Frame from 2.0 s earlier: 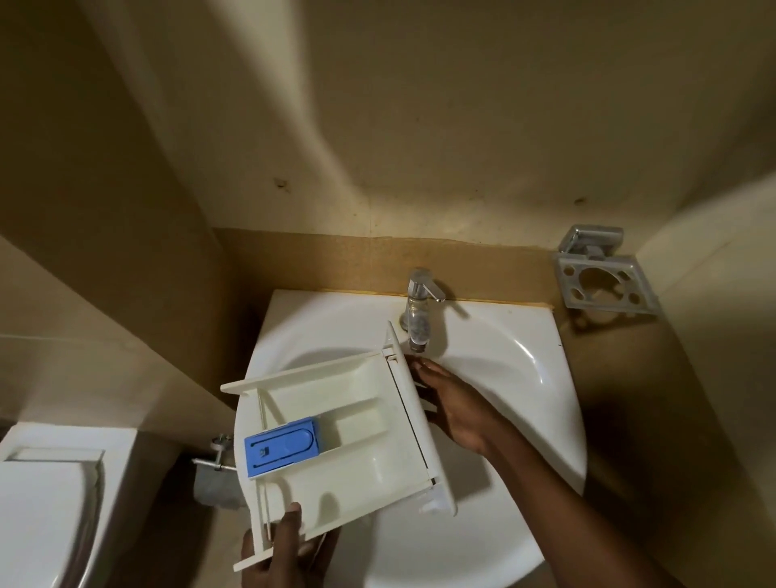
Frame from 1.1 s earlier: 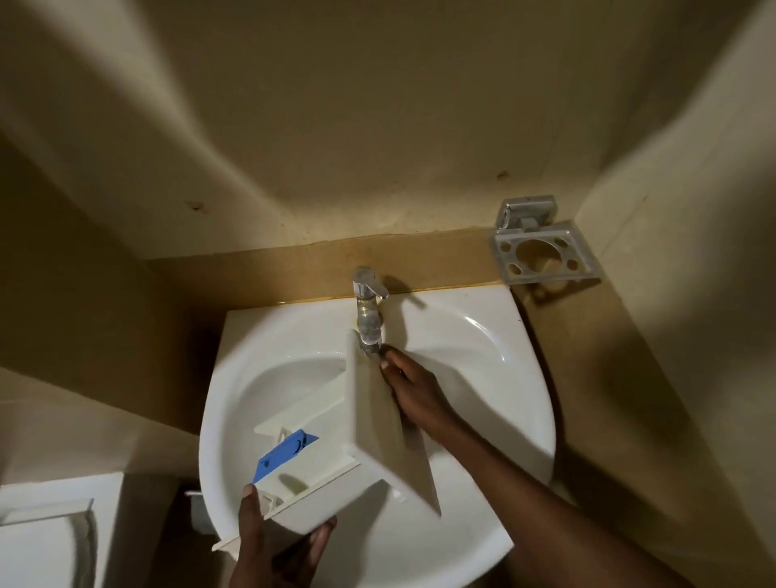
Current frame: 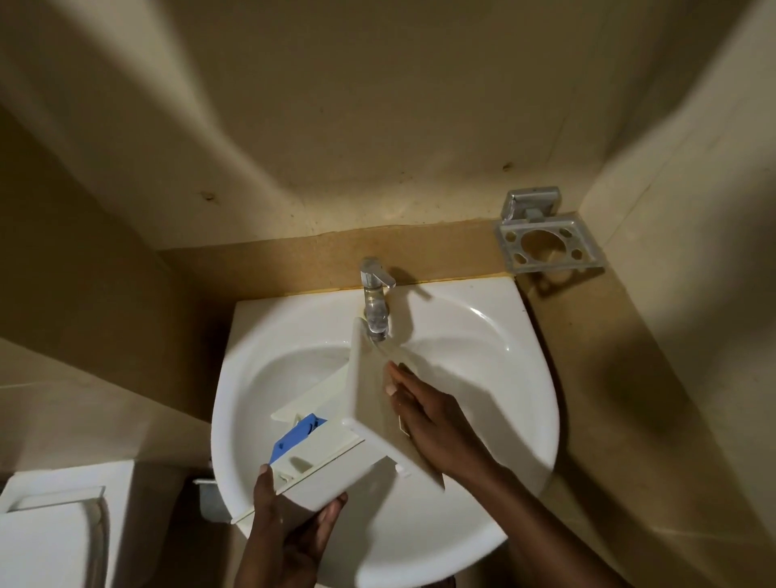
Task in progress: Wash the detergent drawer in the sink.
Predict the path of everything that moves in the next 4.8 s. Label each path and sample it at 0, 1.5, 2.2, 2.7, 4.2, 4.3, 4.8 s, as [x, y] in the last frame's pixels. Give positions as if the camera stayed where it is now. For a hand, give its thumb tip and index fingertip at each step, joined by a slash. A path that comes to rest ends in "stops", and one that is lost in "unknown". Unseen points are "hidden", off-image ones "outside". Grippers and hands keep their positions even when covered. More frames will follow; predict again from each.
white detergent drawer with blue insert: [339, 433] [263, 422] [261, 432] [293, 430] [304, 473] [310, 471] [238, 586]
left hand: [273, 455]/[298, 466] [203, 484]/[201, 469] [200, 499]/[204, 477] [265, 497]/[266, 472] [204, 513]/[267, 487] [159, 584]/[241, 523] outside
right hand: [389, 389]/[384, 360] [400, 264]/[393, 291] [377, 275]/[376, 287] [324, 349]/[352, 314] [339, 433]/[390, 397] [324, 463]/[403, 418] outside/[402, 508]

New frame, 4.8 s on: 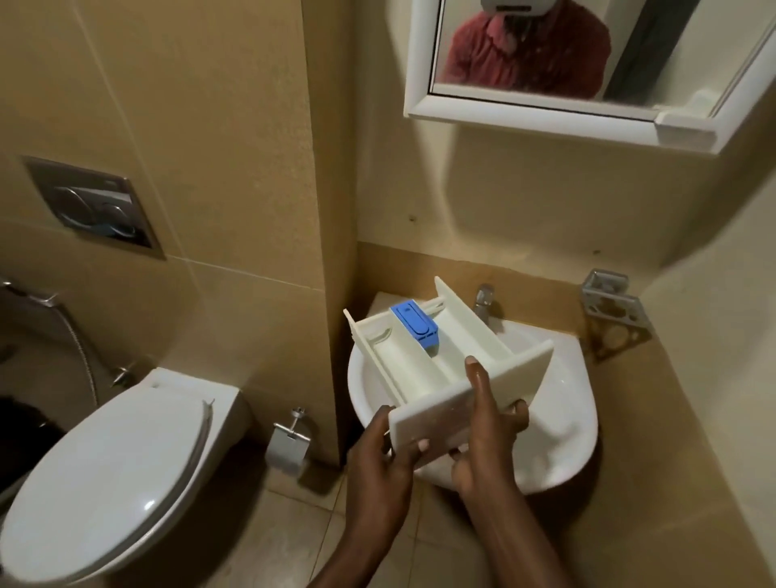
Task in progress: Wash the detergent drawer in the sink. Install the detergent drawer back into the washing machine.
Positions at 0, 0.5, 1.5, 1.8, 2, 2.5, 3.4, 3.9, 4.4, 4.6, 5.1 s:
white detergent drawer with blue insert: [446, 361] [304, 454] hidden hidden hidden hidden hidden hidden hidden hidden hidden
left hand: [420, 441]/[424, 415] [234, 519]/[227, 472] unknown
right hand: [468, 364]/[511, 382] [400, 393]/[386, 410] outside unknown

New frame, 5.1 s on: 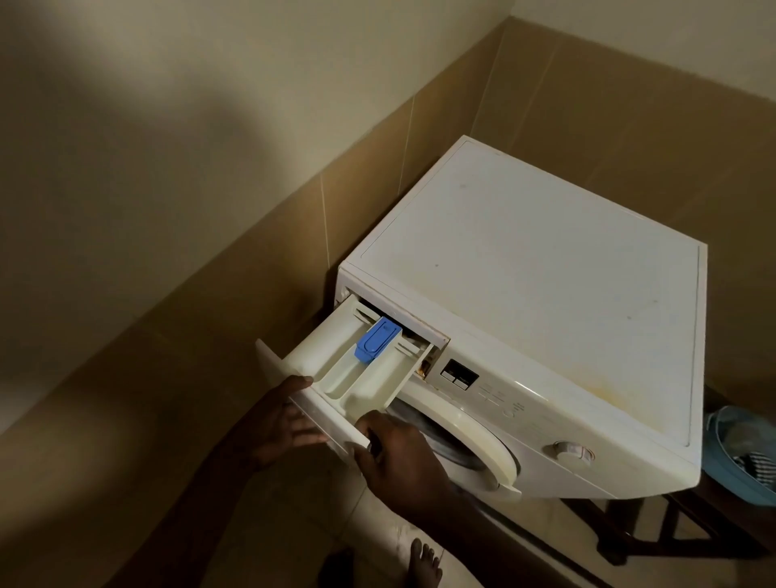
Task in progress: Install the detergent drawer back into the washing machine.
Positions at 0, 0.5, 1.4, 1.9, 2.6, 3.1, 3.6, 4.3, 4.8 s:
white detergent drawer with blue insert: [347, 373] [347, 375] [351, 388] [349, 387] [348, 395] [345, 389] [341, 387] [341, 393] [351, 382]
left hand: [310, 383]/[316, 386] [319, 391]/[321, 387] [319, 390]/[310, 373] [319, 390]/[313, 376] [323, 398]/[315, 380] [318, 385]/[310, 374] [314, 393]/[309, 371] [322, 406]/[318, 389] [335, 383]/[325, 368]
right hand: [345, 443]/[353, 431] [378, 425]/[390, 414] [393, 389]/[387, 395] [393, 389]/[389, 394] [398, 390]/[391, 409] [395, 389]/[387, 404] [387, 394]/[377, 408] [395, 387]/[388, 411] [408, 366]/[400, 394]

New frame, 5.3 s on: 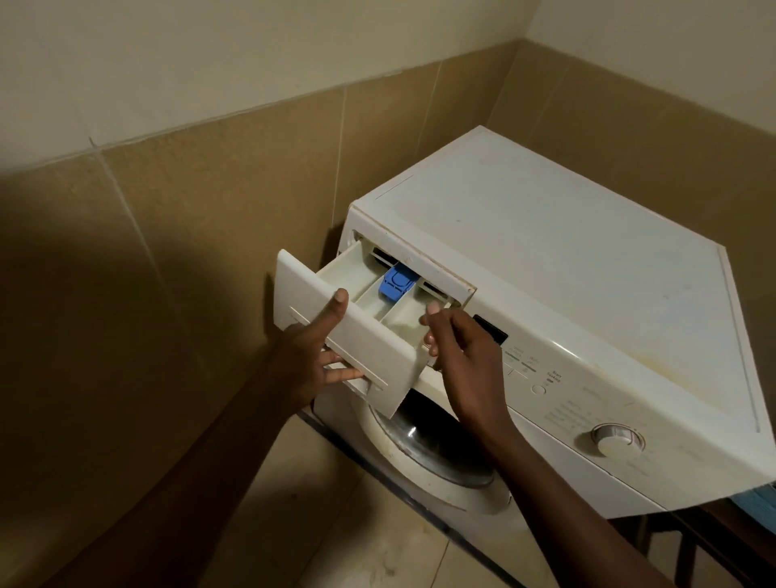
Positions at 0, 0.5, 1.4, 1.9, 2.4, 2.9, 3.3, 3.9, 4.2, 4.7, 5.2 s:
white detergent drawer with blue insert: [361, 318] [387, 287] [409, 274] [407, 274] [402, 277] [401, 278] [400, 280] [398, 285] [393, 286] [369, 305] [360, 309]
left hand: [353, 298]/[343, 316] [383, 267]/[364, 300] [390, 254]/[380, 281] [413, 259]/[400, 289] [435, 280]/[392, 264] [414, 257]/[410, 276] [399, 266]/[402, 272] [385, 274]/[383, 288] [382, 273]/[387, 278] [344, 309]/[352, 310] [337, 317]/[341, 311]
right hand: [429, 306]/[419, 328] [434, 302]/[444, 285] [456, 308]/[446, 305] [486, 388]/[481, 380] [529, 307]/[521, 297] [537, 300]/[528, 286] [527, 301]/[517, 286] [523, 303]/[512, 291] [517, 302]/[506, 290] [490, 283]/[485, 263] [499, 264]/[493, 248]

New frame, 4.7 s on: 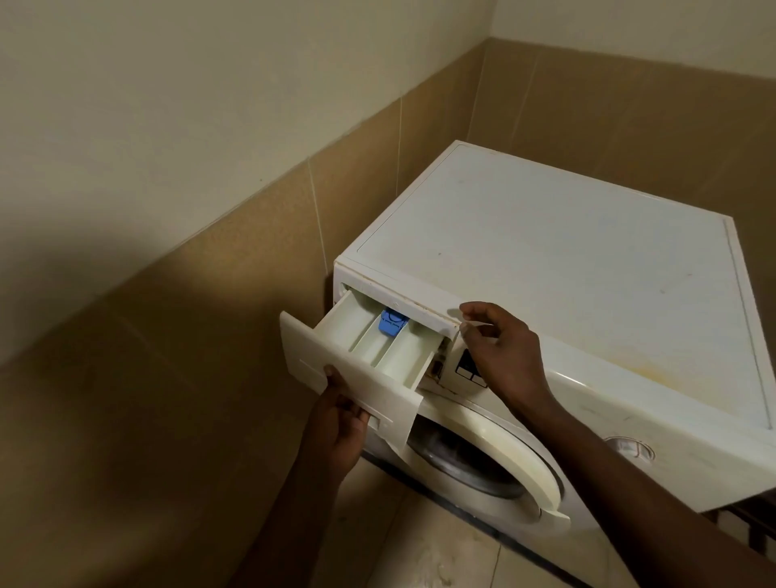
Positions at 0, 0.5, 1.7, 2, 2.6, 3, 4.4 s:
white detergent drawer with blue insert: [364, 358] [356, 363] [386, 329] [372, 347] [358, 362] [372, 345] [388, 328]
left hand: [338, 369]/[350, 362] [332, 379]/[340, 366] [378, 317]/[384, 319] [358, 349]/[366, 347] [345, 369]/[351, 367] [363, 347]/[369, 348] [389, 324]/[388, 335]
right hand: [468, 325]/[460, 307] [472, 308]/[466, 292] [481, 385]/[473, 383] [477, 355]/[469, 349] [472, 337]/[471, 316] [404, 370]/[449, 305] [428, 351]/[466, 300]

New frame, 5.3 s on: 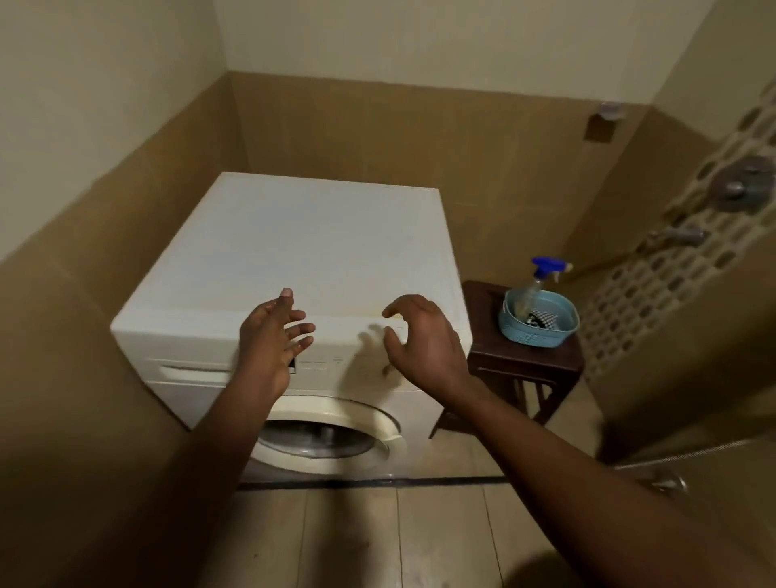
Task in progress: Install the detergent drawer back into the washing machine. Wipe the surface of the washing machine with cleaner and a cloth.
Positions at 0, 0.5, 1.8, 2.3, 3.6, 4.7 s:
spray bottle with blue trigger: [533, 289] [533, 289] [542, 287] [539, 299] [549, 221] [366, 448]
black and white checkered cloth: [542, 320] [542, 320] [542, 320] [542, 320] [555, 230] [403, 213]
left hand: [289, 291]/[293, 302] [497, 267]/[487, 269] [554, 285]/[536, 264] [546, 293]/[543, 281] [570, 196]/[563, 185] [399, 379]/[385, 379]
right hand: [389, 329]/[387, 314] [582, 321]/[582, 306] [580, 305]/[585, 295] [546, 312]/[546, 302] [573, 228]/[557, 230] [400, 214]/[405, 195]

